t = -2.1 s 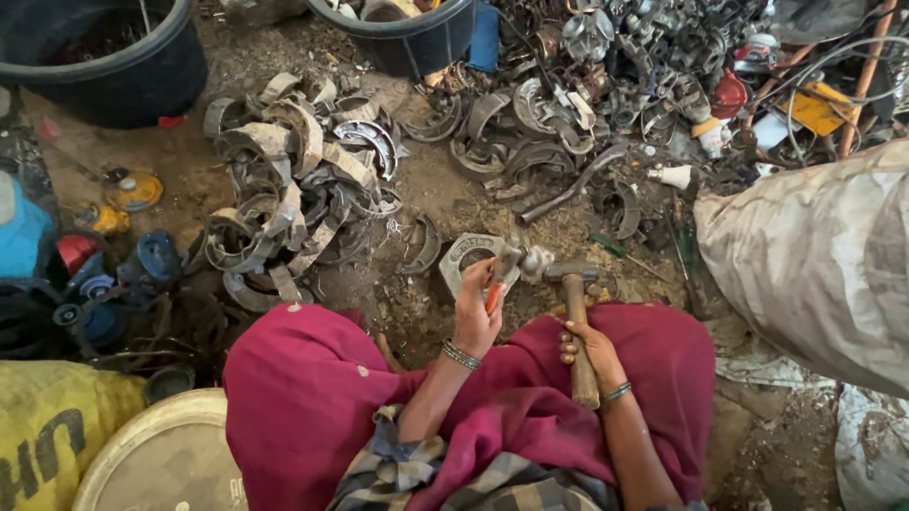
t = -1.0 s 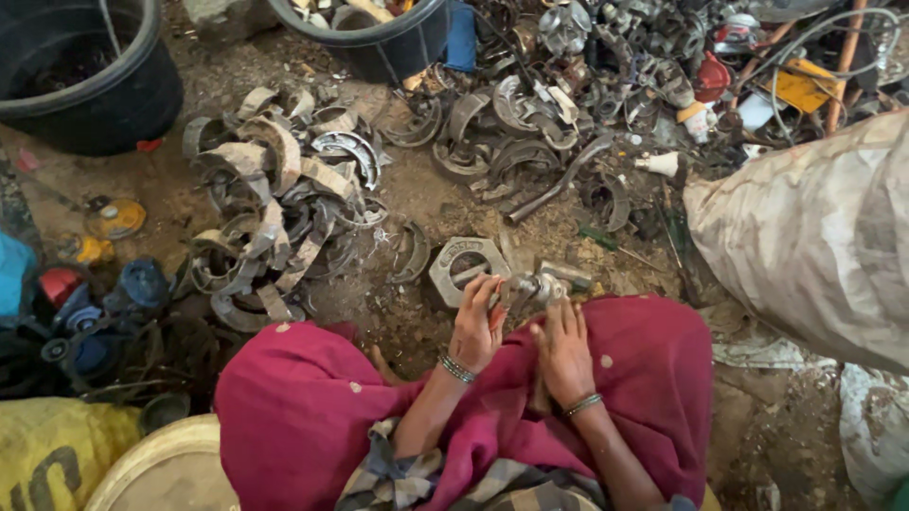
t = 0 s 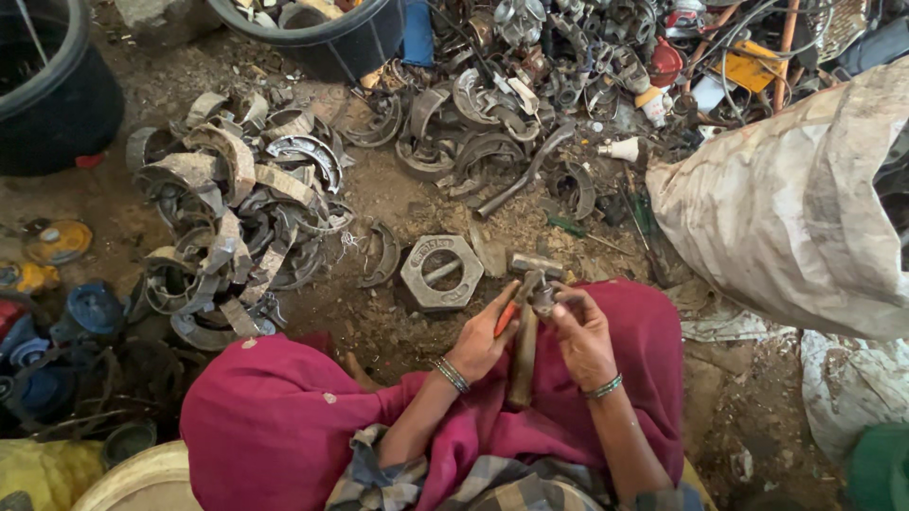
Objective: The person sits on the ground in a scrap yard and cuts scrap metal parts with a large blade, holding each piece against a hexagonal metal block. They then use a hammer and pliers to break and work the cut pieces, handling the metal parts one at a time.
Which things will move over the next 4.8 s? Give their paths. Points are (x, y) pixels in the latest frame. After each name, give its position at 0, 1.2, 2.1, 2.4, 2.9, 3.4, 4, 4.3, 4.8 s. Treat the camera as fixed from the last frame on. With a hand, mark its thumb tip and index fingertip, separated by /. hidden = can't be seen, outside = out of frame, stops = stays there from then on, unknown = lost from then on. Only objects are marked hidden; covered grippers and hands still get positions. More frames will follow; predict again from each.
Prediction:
orange-handled pliers: (510, 309) (515, 311) (517, 315) (517, 316) (514, 313) (511, 316) (465, 292) (455, 289) (456, 286)
small round metal part with a shaft: (544, 297) (573, 285) (573, 289) (568, 288) (563, 290) (559, 293) (493, 262) (474, 251) (474, 250)
left hand: (518, 324)/(514, 281) (513, 332)/(511, 312) (512, 343)/(511, 311) (503, 343)/(509, 309) (496, 328)/(494, 292) (496, 338)/(492, 309) (463, 313)/(445, 297) (454, 302)/(436, 290) (455, 304)/(438, 298)
right hand: (557, 309)/(561, 293) (584, 291)/(580, 277) (578, 286)/(575, 277) (568, 288)/(569, 276) (560, 291)/(563, 277) (556, 293)/(556, 279) (524, 313)/(539, 291) (508, 322)/(545, 285) (536, 281)/(527, 284)

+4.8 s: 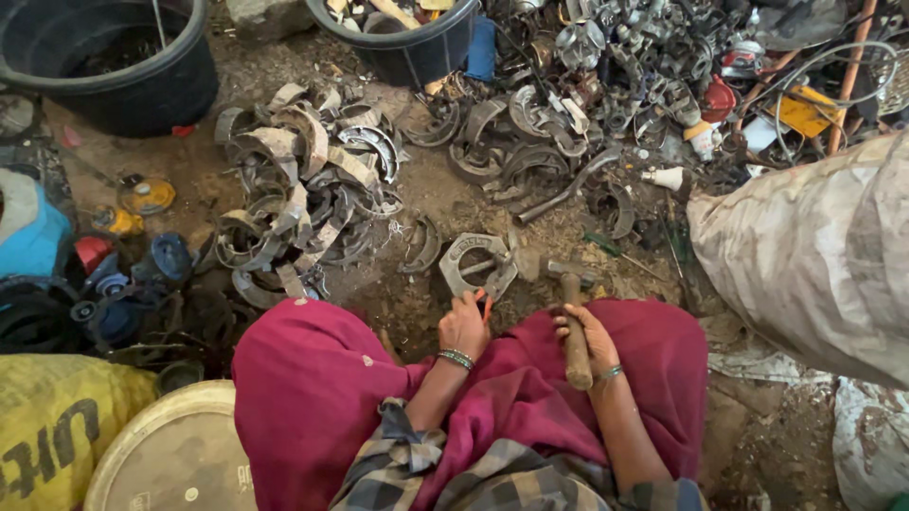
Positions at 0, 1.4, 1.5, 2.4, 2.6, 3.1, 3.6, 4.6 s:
hammer with wooden handle: (574, 315) (568, 256) (541, 274) (510, 294) (523, 281) (528, 283) (587, 196) (564, 326)
orange-handled pliers: (489, 291) (482, 284) (480, 282) (465, 287) (468, 285) (467, 286) (469, 285) (442, 274)
small round metal part with a shaft: (510, 258) (511, 264) (507, 263) (490, 270) (493, 265) (488, 269) (489, 267) (488, 276)
left hand: (485, 308)/(470, 300) (492, 290)/(478, 284) (487, 290)/(475, 284) (462, 292)/(460, 289) (470, 287)/(463, 286) (465, 289)/(460, 287) (476, 289)/(459, 287) (444, 278)/(430, 284)
right hand: (567, 295)/(558, 297) (563, 297)/(593, 253) (542, 305)/(566, 262) (518, 315)/(532, 269) (529, 315)/(548, 275) (539, 306)/(555, 276) (586, 259)/(618, 228) (562, 324)/(567, 331)

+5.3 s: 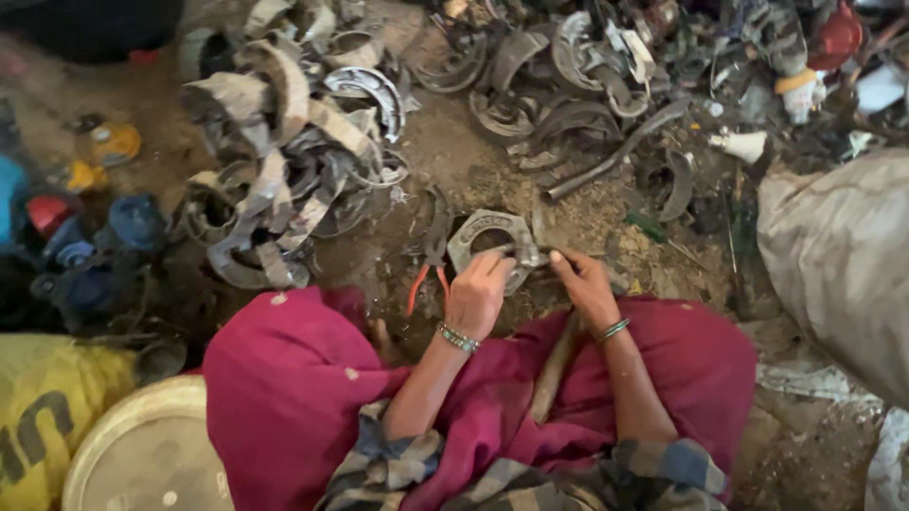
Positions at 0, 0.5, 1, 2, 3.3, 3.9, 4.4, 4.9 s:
small round metal part with a shaft: (527, 255) (536, 273) (536, 278) (529, 284) (523, 280) stops
left hand: (504, 276)/(510, 263) (531, 292)/(514, 251) (530, 293)/(525, 261) (518, 280)/(518, 261) stops
right hand: (556, 260)/(543, 258) (555, 282)/(544, 267) (546, 292)/(539, 266) (541, 299)/(531, 269) (529, 298)/(521, 269) (535, 295)/(542, 256) (540, 290)/(539, 252) (535, 297)/(531, 255)

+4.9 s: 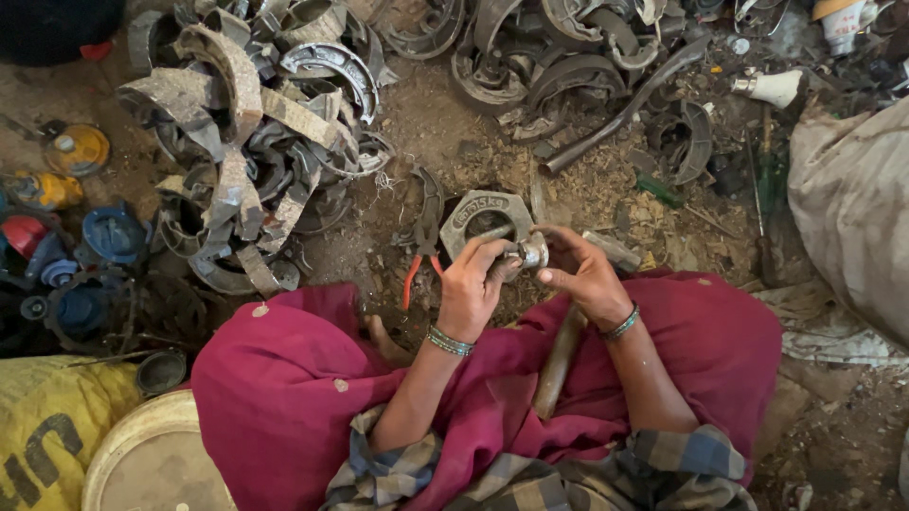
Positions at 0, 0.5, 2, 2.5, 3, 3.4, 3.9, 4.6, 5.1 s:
right hand: (538, 275)/(533, 230) (543, 271)/(537, 225) (545, 269)/(552, 224) (543, 272)/(544, 230) stops

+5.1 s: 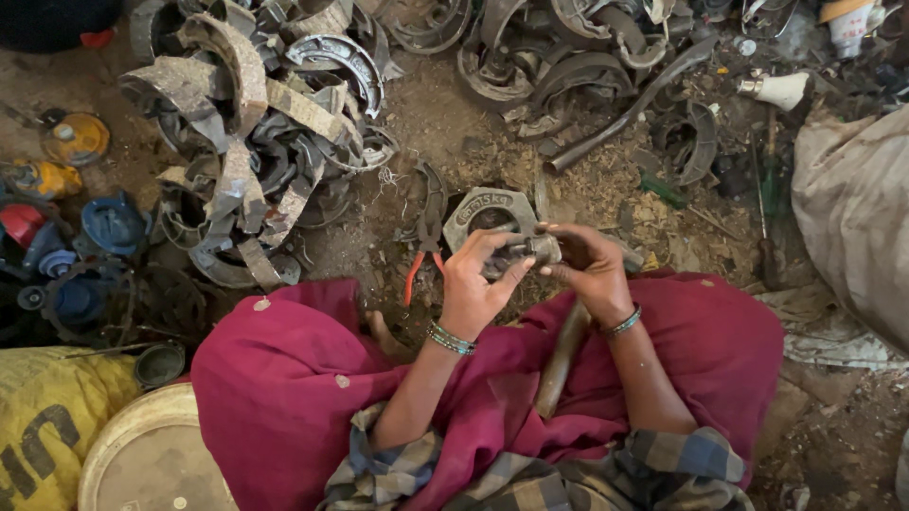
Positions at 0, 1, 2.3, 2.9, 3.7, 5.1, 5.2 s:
orange-handled pliers: (429, 241) (430, 225) (422, 226) (490, 255) (503, 257) stops
small round metal part with a shaft: (541, 250) (566, 207) (592, 214) (580, 215) (568, 226) stops
left hand: (530, 260)/(515, 236) (433, 224)/(414, 204) (448, 213)/(441, 207) (509, 263)/(506, 253) (510, 269)/(499, 258) (511, 282)/(488, 244) (513, 288)/(494, 253)
right hand: (546, 269)/(551, 229) (568, 218)/(569, 195) (612, 210)/(612, 199) (575, 228)/(584, 190) (561, 240)/(568, 204) stops

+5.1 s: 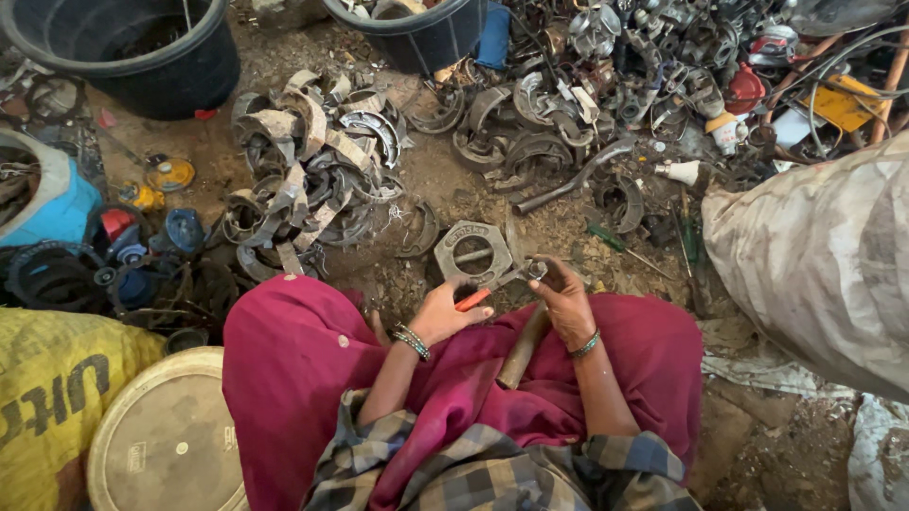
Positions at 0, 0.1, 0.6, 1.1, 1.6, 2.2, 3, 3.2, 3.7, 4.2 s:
hammer with wooden handle: (538, 321) (538, 321) (538, 321) (542, 320) (558, 309) (548, 301) (553, 295) (536, 305) (574, 288) (653, 273)
small round metal part with a shaft: (534, 270) (534, 270) (537, 274) (502, 251) (509, 259) stops
right hand: (531, 283)/(534, 256) (531, 283)/(534, 256) (531, 285)/(534, 257) (540, 304)/(567, 288) (563, 291)/(552, 298) (535, 318)/(564, 287) (541, 318)/(575, 289) (527, 319)/(555, 288) (558, 315)/(591, 288) (612, 309)/(658, 292)

